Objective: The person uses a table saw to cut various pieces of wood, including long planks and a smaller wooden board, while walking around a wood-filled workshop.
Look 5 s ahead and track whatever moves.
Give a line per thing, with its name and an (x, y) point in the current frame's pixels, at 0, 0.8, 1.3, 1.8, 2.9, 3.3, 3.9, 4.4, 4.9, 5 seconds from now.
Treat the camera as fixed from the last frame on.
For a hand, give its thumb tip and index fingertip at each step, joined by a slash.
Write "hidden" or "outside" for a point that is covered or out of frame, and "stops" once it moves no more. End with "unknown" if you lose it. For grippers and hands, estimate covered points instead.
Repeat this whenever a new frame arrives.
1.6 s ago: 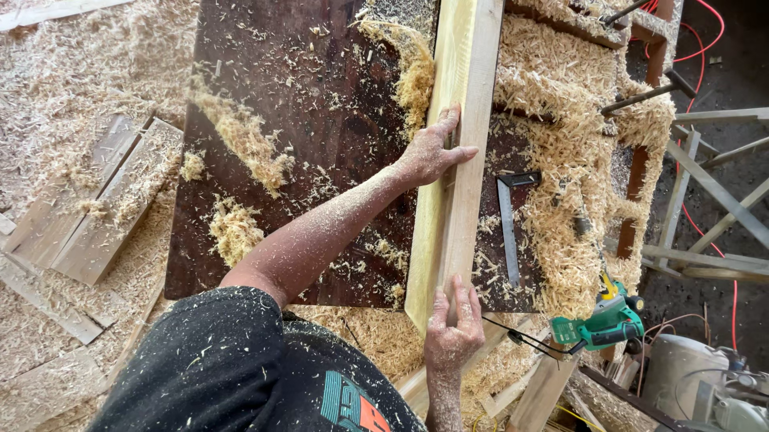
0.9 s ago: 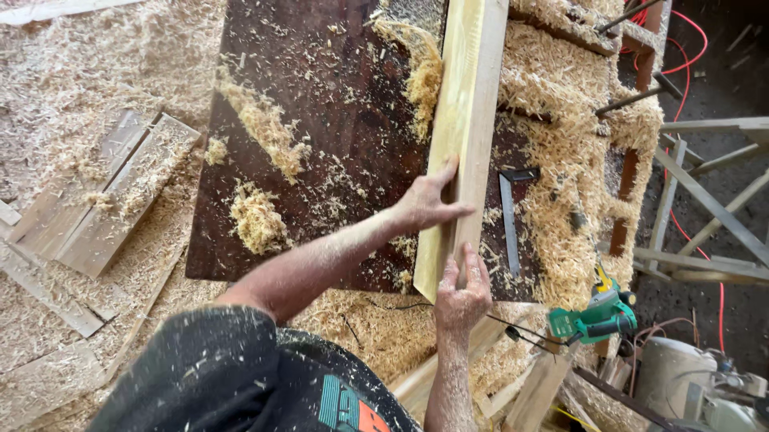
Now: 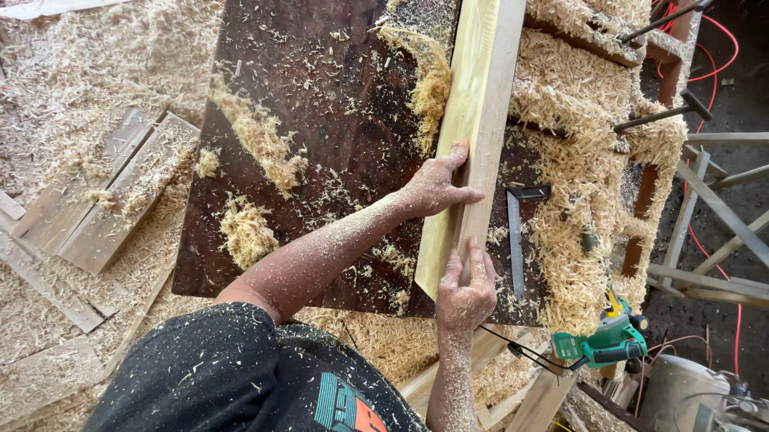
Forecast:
thick pale wooden plank: (473, 132) (476, 112) (477, 96) (476, 100) (468, 70) (468, 63) (469, 54) (473, 49) stops
left hand: (482, 197)/(460, 139) (487, 167)/(464, 110) (490, 146)/(468, 91) (438, 235)/(453, 191) (444, 217)/(447, 162) (446, 205)/(447, 152) (452, 188)/(450, 130) (455, 159)/(449, 131) (456, 152)/(441, 85) (457, 144)/(438, 78)
right hand: (456, 255)/(472, 240) (460, 224)/(476, 209) (463, 203)/(474, 190) (471, 190)/(483, 176) (466, 158)/(485, 140) (475, 140)/(484, 126) (476, 117)/(486, 100) (481, 94)/(489, 78) (481, 83)/(492, 67) (485, 80)/(494, 65)

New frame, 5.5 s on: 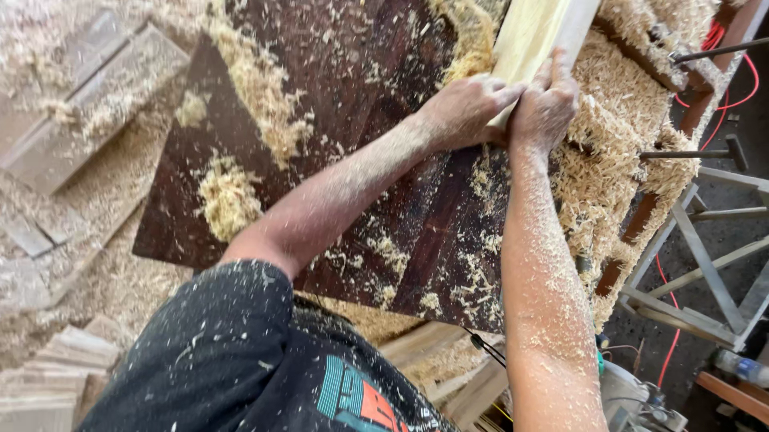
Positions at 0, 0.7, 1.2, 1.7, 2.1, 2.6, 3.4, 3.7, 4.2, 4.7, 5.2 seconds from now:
thick pale wooden plank: (543, 42) (552, 25) (536, 49) (543, 35) (547, 31) outside outside outside outside outside (348, 98)
left hand: (509, 143)/(517, 84) (509, 125)/(544, 46) unknown
right hand: (553, 69)/(558, 57) (564, 45)/(575, 36) (563, 46)/(578, 28) (571, 35)/(584, 22) (573, 33)/(584, 20) (576, 15)/outside outside outside outside (414, 19)/outside (435, 290)/(449, 252)

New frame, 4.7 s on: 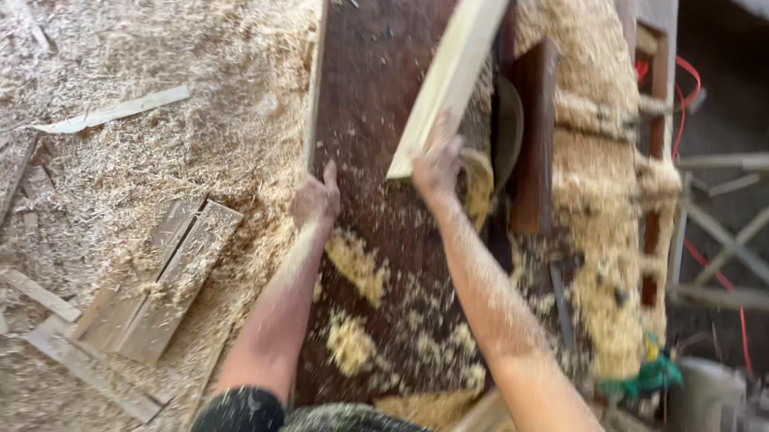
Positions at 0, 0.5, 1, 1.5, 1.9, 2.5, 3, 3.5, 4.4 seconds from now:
thick pale wooden plank: (451, 78) (380, 231) (361, 233) (365, 250) (354, 259) (407, 331) (447, 376) (454, 403) (451, 421)
left hand: (327, 166)/(302, 174) (187, 212)/(185, 195) (152, 238)/(170, 218) (199, 376)/(217, 335) (262, 398)/(265, 371) outside/(319, 419) outside (516, 376)/(463, 324) (491, 371)/(456, 324)
right hand: (415, 153)/(452, 111) (498, 371)/(500, 331) (477, 300)/(516, 278) (330, 384)/(343, 340) (387, 422)/(386, 408) outside/(384, 421) outside outside (494, 420)/(490, 428)

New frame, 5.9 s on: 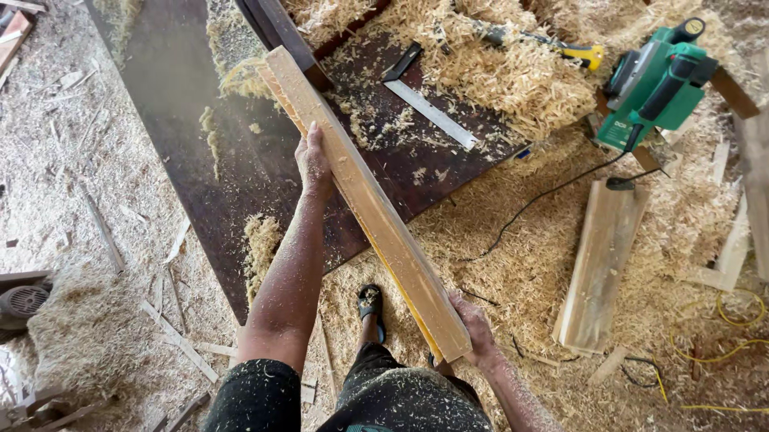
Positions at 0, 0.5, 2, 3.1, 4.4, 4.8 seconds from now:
thick pale wooden plank: (364, 204) (367, 199) (376, 174) (387, 154) (311, 135) (324, 125)
left hand: (312, 126)/(325, 128) (312, 122)/(326, 126) (322, 105)/(331, 111) (399, 142)/(362, 129) (359, 166)/(329, 147) (383, 170)/(358, 149)
right hand: (457, 301)/(439, 305) (463, 294)/(443, 298) (487, 261)/(471, 260) (481, 250)/(479, 234) (394, 208)/(391, 193) (405, 197)/(407, 187)

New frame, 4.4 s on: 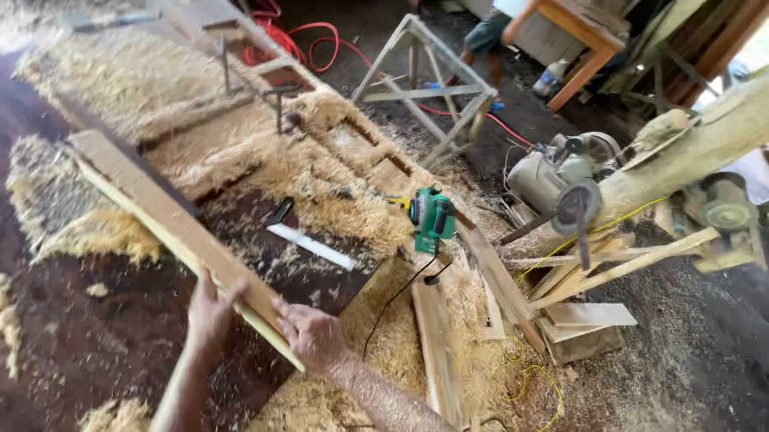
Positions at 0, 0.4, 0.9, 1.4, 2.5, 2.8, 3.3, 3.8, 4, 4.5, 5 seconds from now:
thick pale wooden plank: (190, 244) (205, 234) (222, 227) (203, 196) (177, 176) (162, 172) (158, 156) (165, 163) (154, 154) (168, 142) (166, 134)
left hand: (243, 277)/(203, 259) (271, 280)/(238, 260) (281, 261)/(239, 233) (258, 219)/(219, 202) (271, 260)/(276, 246) (284, 278)/(238, 235) (274, 252)/(249, 243) (275, 245)/(272, 252) (259, 252)/(240, 246) (257, 240)/(170, 224) (38, 352)/(22, 386)
right hand: (283, 318)/(279, 303) (294, 306)/(295, 296) (295, 289)/(295, 273) (278, 242)/(274, 227) (257, 236)/(254, 218) (245, 225)/(244, 211) (229, 206)/(227, 190) (212, 210)/(210, 200) (231, 203)/(229, 192) (232, 176)/(231, 164) (217, 165)/(217, 151)

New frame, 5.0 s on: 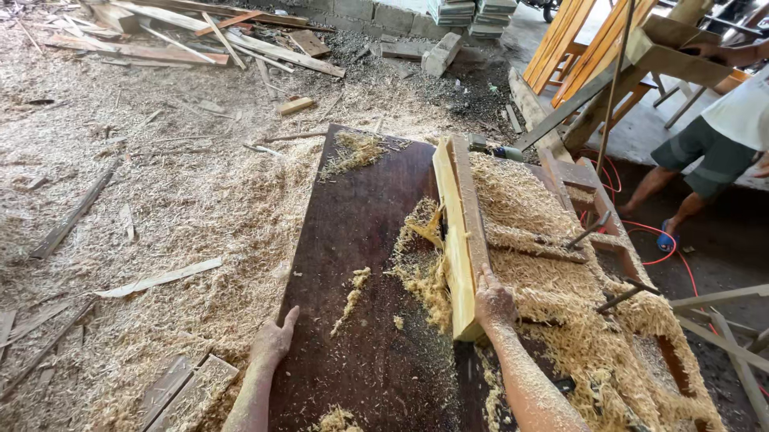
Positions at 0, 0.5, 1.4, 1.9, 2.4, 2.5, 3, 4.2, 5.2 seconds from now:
thick pale wooden plank: (463, 234) (454, 233) (465, 282) (466, 271) (458, 217) (459, 208) (444, 185) (417, 354) outside
thin wooden offcut slab: hidden hidden hidden hidden (423, 257) (423, 257) (423, 257) (300, 410) hidden
left hand: (294, 309)/(267, 320) (298, 326)/(273, 328) (294, 359)/(274, 374) (296, 357)/(281, 369) (296, 358)/(287, 368) (297, 357)/(288, 366) (293, 365)/(279, 380) outside/(273, 412) outside
right hand: (480, 275)/(483, 263) (479, 273)/(481, 265) (489, 284)/(489, 273) (489, 267)/(490, 259) (476, 219)/(476, 213) (474, 206)/(474, 200) (447, 176)/(454, 166) outside/(463, 429) unknown

